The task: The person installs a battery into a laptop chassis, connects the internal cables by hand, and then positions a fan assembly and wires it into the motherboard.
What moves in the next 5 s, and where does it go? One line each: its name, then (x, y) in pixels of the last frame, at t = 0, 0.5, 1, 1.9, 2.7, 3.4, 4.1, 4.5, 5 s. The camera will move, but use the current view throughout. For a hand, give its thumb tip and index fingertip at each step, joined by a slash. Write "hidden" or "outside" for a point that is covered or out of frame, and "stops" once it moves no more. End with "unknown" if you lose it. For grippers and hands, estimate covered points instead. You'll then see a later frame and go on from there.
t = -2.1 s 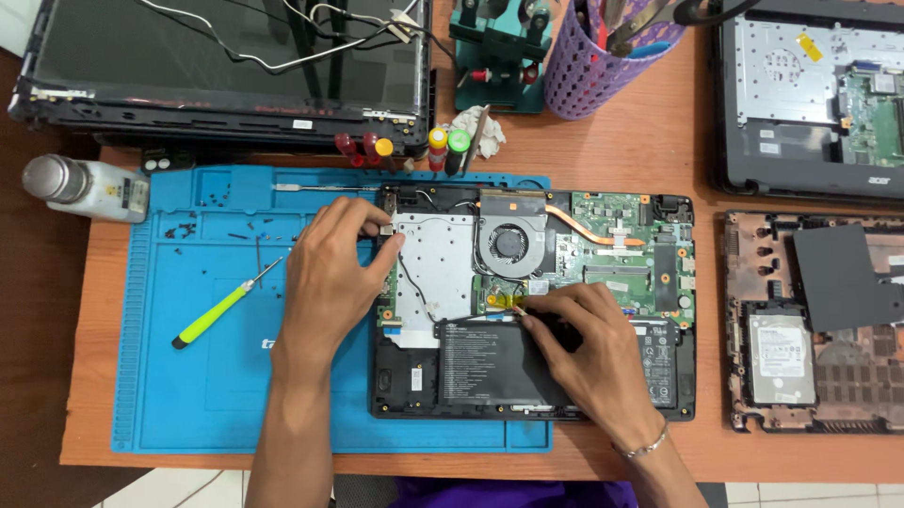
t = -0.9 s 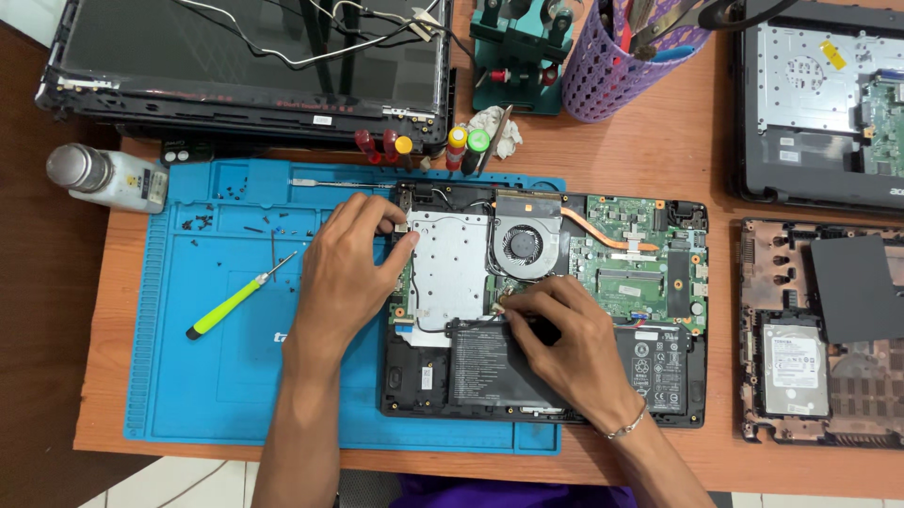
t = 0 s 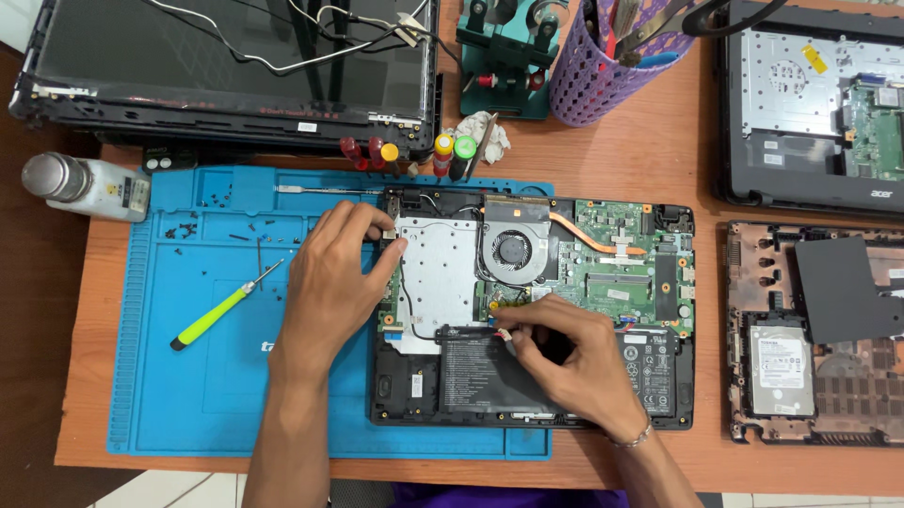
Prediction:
thin black cable with white connector: (420, 336) (425, 330) (421, 333) (425, 329) (415, 336) (419, 336) (439, 307) (444, 305) hidden
left hand: (402, 246)/(384, 230) (401, 245)/(386, 236) (402, 244)/(387, 237) (401, 244)/(387, 237) (400, 246)/(386, 233) (374, 235)/(385, 232) (482, 307)/(463, 288) (473, 297)/(469, 287) (470, 291)/(470, 282)
right hand: (519, 335)/(502, 315) (514, 332)/(510, 311) (506, 334)/(503, 311) (514, 329)/(520, 316) (476, 303)/(476, 285) (483, 301)/(480, 284) (489, 307)/(482, 287) (496, 300)/(492, 282) (502, 299)/(498, 283)

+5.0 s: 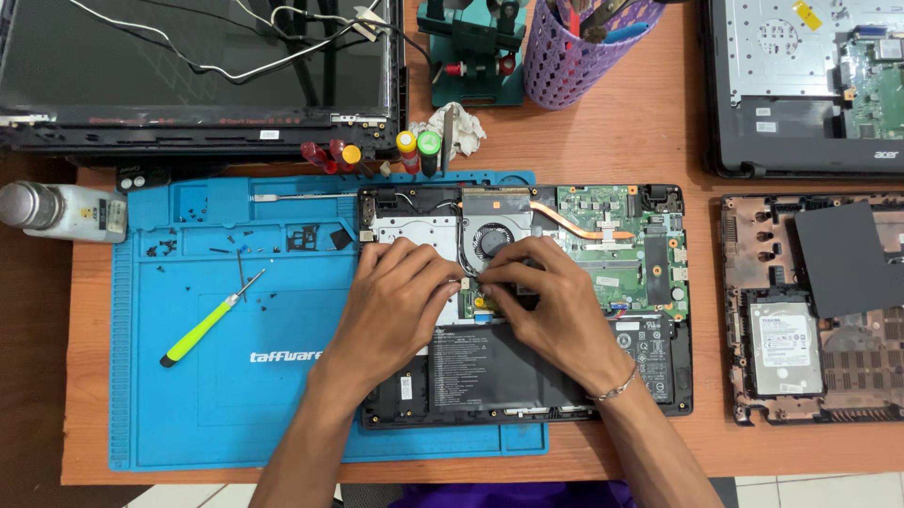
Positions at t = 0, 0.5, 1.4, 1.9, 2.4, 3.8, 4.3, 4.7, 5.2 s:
left hand: (455, 287)/(455, 278) (457, 289)/(455, 280) (458, 290)/(458, 281) (460, 290)/(458, 282) (459, 289)/(459, 283) (459, 295)/(457, 284) (377, 269)/(360, 261) (379, 294)/(361, 257) (374, 282)/(367, 253)
right hand: (489, 293)/(484, 277) (484, 297)/(480, 283) (483, 297)/(478, 281) (484, 297)/(479, 281) (482, 298)/(477, 282) (482, 297)/(477, 283) (474, 295)/(476, 283) (431, 330)/(418, 298) (416, 348)/(387, 316)

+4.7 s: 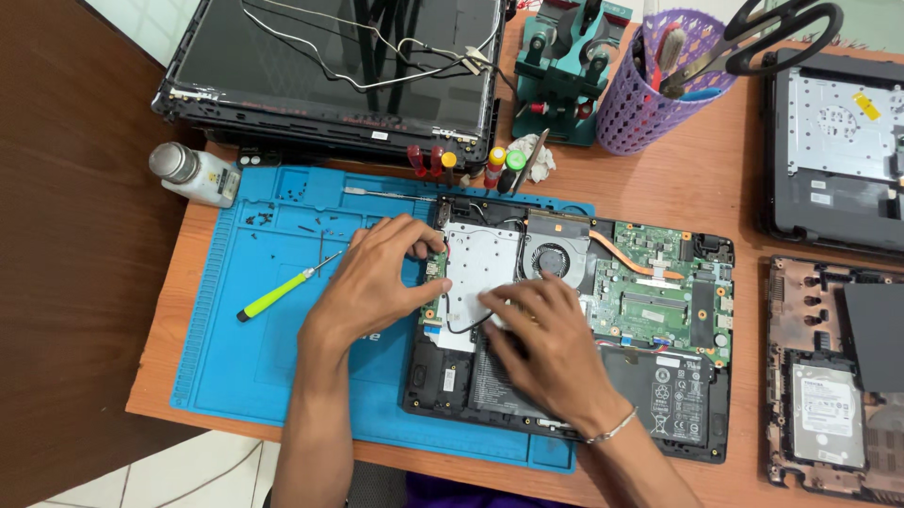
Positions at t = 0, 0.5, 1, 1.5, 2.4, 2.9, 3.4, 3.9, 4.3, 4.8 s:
left hand: (446, 290)/(436, 255) (443, 279)/(441, 252) (445, 283)/(441, 253) (446, 281)/(438, 254) (448, 285)/(438, 253) (446, 304)/(439, 253) (441, 312)/(442, 249) (439, 326)/(441, 249) (436, 323)/(444, 249) (443, 329)/(443, 250)
right hand: (488, 330)/(484, 298) (470, 346)/(450, 311) (475, 350)/(447, 311) (467, 342)/(462, 326) (463, 341)/(464, 326) (460, 342)/(455, 332) (470, 361)/(452, 338) (468, 365)/(446, 334) (474, 367)/(449, 342) (474, 368)/(453, 348)

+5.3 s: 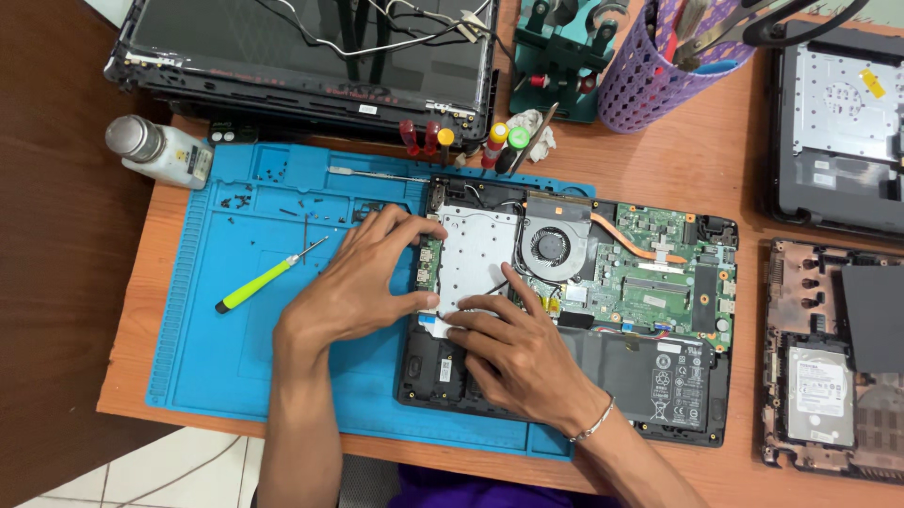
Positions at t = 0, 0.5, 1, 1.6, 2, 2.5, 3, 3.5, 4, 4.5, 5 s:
thin black cable with white connector: (445, 315) (441, 316) (441, 317) (443, 317) (444, 319) (443, 316) (444, 316) (454, 321) (487, 296) (493, 295) (499, 294)
left hand: (433, 310)/(438, 236) (435, 301)/(439, 235) (433, 297)/(437, 237) (435, 292)/(433, 236) (430, 277)/(427, 231) (427, 273)/(424, 226) (428, 273)/(425, 225) (456, 275)/(452, 253) (511, 296)/(510, 279) (514, 287)/(508, 277) (522, 295)/(522, 276)
right hand: (472, 358)/(451, 340) (473, 359)/(448, 338) (471, 350)/(450, 325) (468, 341)/(453, 323) (468, 342)/(455, 324) (465, 342)/(452, 323) (464, 344)/(453, 323) (545, 286)/(538, 268) (542, 293)/(541, 274) (536, 299)/(536, 278) (539, 298)/(544, 280)

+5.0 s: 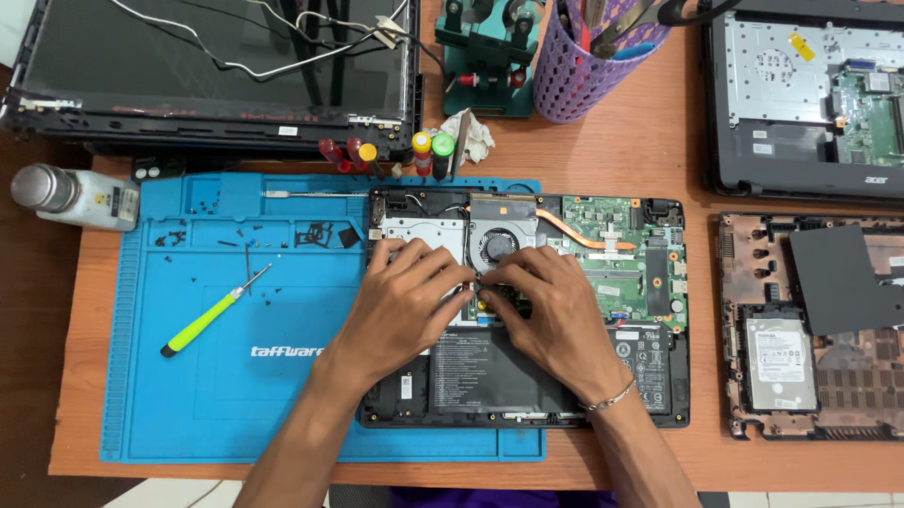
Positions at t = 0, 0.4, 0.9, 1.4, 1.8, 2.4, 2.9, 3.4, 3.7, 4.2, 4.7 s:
thin black cable with white connector: (445, 299) hidden hidden hidden hidden hidden hidden (439, 311) (410, 333) stops
left hand: (469, 297)/(467, 278) (468, 296)/(464, 278) (466, 298)/(465, 276) (466, 295)/(465, 275) (465, 294)/(465, 277) (465, 297)/(467, 273) (463, 296)/(466, 276) (449, 283)/(457, 279) stops
right hand: (486, 298)/(488, 280) (485, 296)/(487, 278) (488, 297)/(488, 277) (486, 296)/(486, 276) (485, 295)/(486, 277) (487, 296)/(487, 276) (487, 295)/(487, 275) (489, 299)/(494, 281) (454, 375)/(489, 385) (416, 377)/(445, 390) (415, 373)/(442, 386)

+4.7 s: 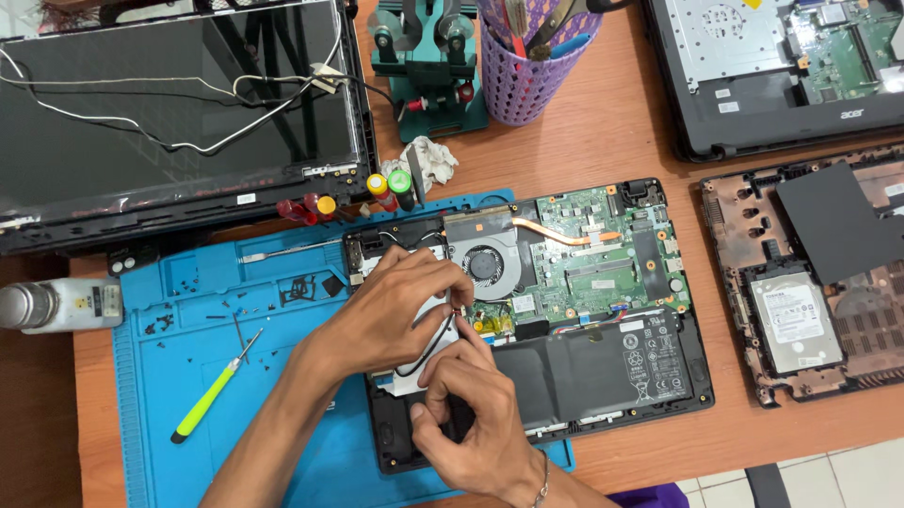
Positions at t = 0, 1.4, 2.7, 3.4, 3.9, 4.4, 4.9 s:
right hand: (422, 411)/(451, 420) (425, 402)/(451, 413) (426, 400)/(449, 409) stops

